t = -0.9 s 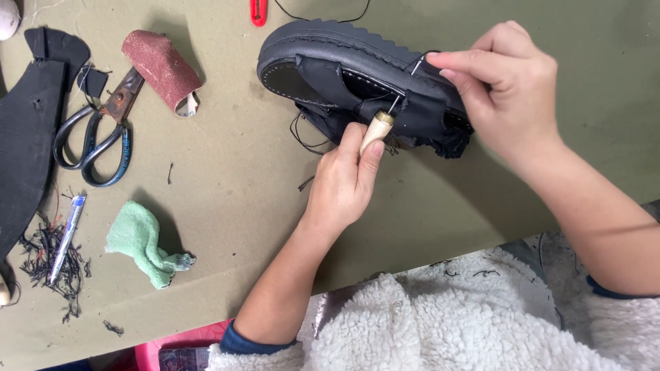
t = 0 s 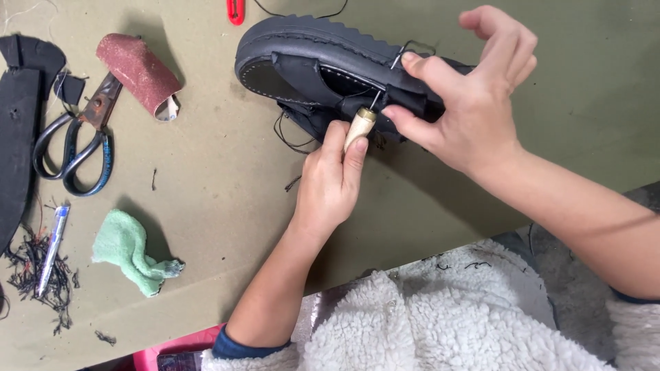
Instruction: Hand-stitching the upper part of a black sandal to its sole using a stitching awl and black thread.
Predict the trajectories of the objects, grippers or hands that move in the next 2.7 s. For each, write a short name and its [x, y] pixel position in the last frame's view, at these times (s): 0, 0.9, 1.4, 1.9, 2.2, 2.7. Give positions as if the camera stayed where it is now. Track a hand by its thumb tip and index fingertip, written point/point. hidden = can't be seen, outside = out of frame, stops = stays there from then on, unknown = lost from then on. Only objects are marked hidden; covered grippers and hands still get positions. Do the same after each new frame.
wooden-handled stitching awl: [362, 124] [358, 128] [358, 130] [357, 136] stops
left hand: [359, 140]/[353, 144] [357, 150]/[343, 144] [358, 153]/[342, 140] [351, 151]/[359, 164] [353, 161]/[339, 149] [352, 161]/[340, 152]
right hand: [388, 98]/[408, 63] [391, 88]/[419, 61] stops

